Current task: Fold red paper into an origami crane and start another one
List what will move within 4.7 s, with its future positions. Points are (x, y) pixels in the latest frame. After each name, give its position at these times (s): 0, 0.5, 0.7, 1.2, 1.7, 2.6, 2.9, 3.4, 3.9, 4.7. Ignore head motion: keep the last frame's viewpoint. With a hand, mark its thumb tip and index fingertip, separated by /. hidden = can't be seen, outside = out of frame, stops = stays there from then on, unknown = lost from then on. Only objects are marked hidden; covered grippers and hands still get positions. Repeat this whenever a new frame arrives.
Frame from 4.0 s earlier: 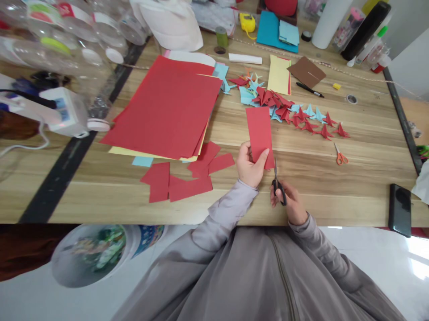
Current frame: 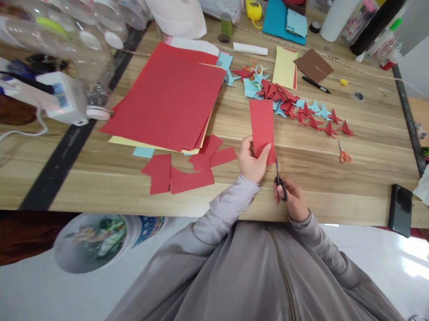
small creased red paper square: (262, 130) (262, 130) (262, 130) (261, 130) (261, 130) (268, 142) (274, 145) (291, 162) (303, 154) (291, 152)
black-handled scissors: (280, 181) (279, 181) (278, 181) (278, 180) (282, 179) (324, 165) (327, 164) (332, 165) stops
left hand: (272, 143)/(260, 140) (273, 143)/(260, 141) (272, 143)/(260, 141) (271, 142)/(260, 141) (271, 143)/(259, 141) (280, 153)/(272, 148) (285, 157)/(277, 150) (289, 161)/(281, 170) (292, 163)/(286, 172) (272, 144)/(265, 145)
right hand: (277, 187)/(276, 190) (276, 187)/(276, 191) (275, 186)/(276, 191) (274, 185)/(276, 191) (279, 182)/(279, 189) (323, 172)/(327, 170) (328, 171)/(330, 168) (284, 157)/(286, 157) (299, 142)/(300, 146) (303, 145)/(305, 145)

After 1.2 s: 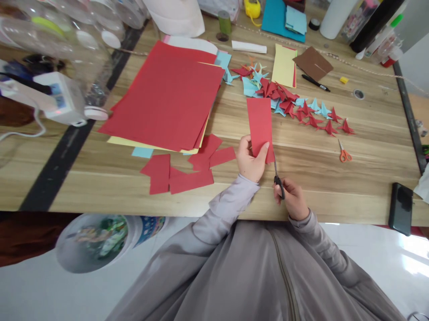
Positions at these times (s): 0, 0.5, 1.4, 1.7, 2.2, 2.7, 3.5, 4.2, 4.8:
small creased red paper square: (260, 129) (260, 129) (268, 141) (274, 145) (290, 161) (302, 153) (291, 151) (272, 160) (252, 148)
black-handled scissors: (278, 179) (282, 178) (324, 164) (327, 163) (332, 164) stops
left hand: (271, 141)/(259, 140) (270, 142)/(258, 140) (280, 152)/(271, 147) (284, 156)/(277, 149) (288, 160)/(281, 169) (291, 162)/(286, 171) (272, 143)/(265, 144) (283, 148)/(268, 137) (262, 132)/(248, 132)
right hand: (273, 184)/(276, 191) (279, 181)/(279, 189) (323, 171)/(327, 168) (328, 170)/(330, 167) (284, 156)/(285, 156) (298, 141)/(300, 145) (302, 144)/(305, 144) (278, 153)/(276, 162) (272, 163)/(270, 169)

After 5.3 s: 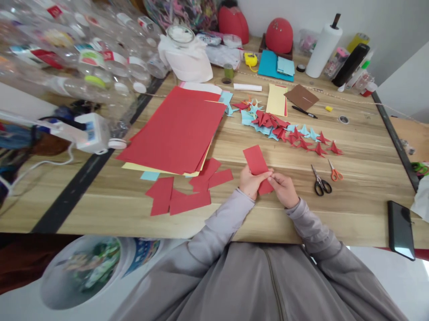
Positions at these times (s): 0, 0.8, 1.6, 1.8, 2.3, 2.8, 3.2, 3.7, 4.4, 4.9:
small creased red paper square: (258, 169) (261, 180) (278, 180) (279, 179) (278, 175) (277, 176) (275, 176) (275, 174) (275, 173) (275, 181)
left hand: (274, 170)/(265, 166) (250, 156)/(240, 151) (272, 186)/(275, 173) (276, 189)/(277, 171) (281, 189)/(278, 169) (282, 186)/(279, 172) (278, 179)/(278, 172) (278, 181)/(273, 175) (268, 172)/(262, 158) (269, 164)/(270, 166)
right hand: (266, 178)/(268, 186) (270, 181)/(272, 187) (282, 175)/(286, 178) (291, 168)/(287, 173) (279, 176)/(279, 167) (283, 174)/(281, 168) (285, 171)/(280, 167) (283, 172)/(282, 166) (285, 170)/(285, 169) (282, 174)/(283, 169)

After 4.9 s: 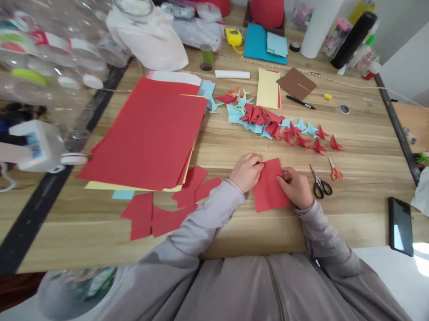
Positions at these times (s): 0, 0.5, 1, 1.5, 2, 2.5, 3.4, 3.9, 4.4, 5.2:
small creased red paper square: (271, 185) (268, 184) (271, 172) (273, 163) (267, 184) (269, 186) stops
left hand: (263, 167)/(265, 168) (261, 167)/(262, 164) (254, 160)/(255, 151) (259, 169)/(257, 153) (259, 163)/(261, 152) (262, 169)/(263, 169) (262, 170)/(263, 165) stops
right hand: (279, 177)/(279, 171) (277, 170)/(277, 167) (285, 162)/(286, 163) (292, 163)/(303, 153) (274, 178)/(275, 168) (277, 174)/(278, 175) (277, 176)/(267, 172) (274, 178)/(265, 175) stops

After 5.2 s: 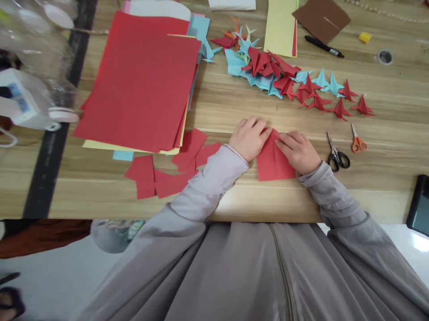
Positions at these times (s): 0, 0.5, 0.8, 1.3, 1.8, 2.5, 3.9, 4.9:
left hand: (271, 135)/(270, 131) (271, 135)/(272, 129) (270, 133)/(270, 128) (271, 135)/(272, 130) (271, 136)/(272, 130) (273, 143)/(273, 130) (273, 150)/(273, 130) (276, 144)/(277, 139)

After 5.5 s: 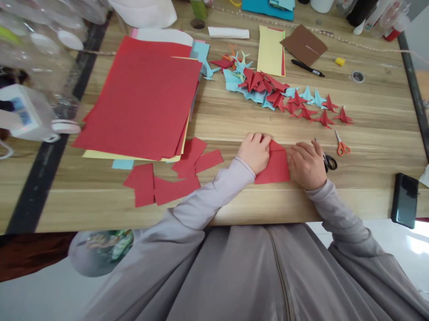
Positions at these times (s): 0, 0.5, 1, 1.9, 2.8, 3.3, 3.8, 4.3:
left hand: (270, 148)/(269, 146) (263, 150)/(270, 137) (265, 150)/(269, 137) (267, 151)/(273, 141) (267, 157)/(269, 144) stops
right hand: (290, 157)/(284, 154) (276, 157)/(268, 148) (275, 156)/(269, 149) (274, 158)/(268, 149) (274, 157)/(271, 151) stops

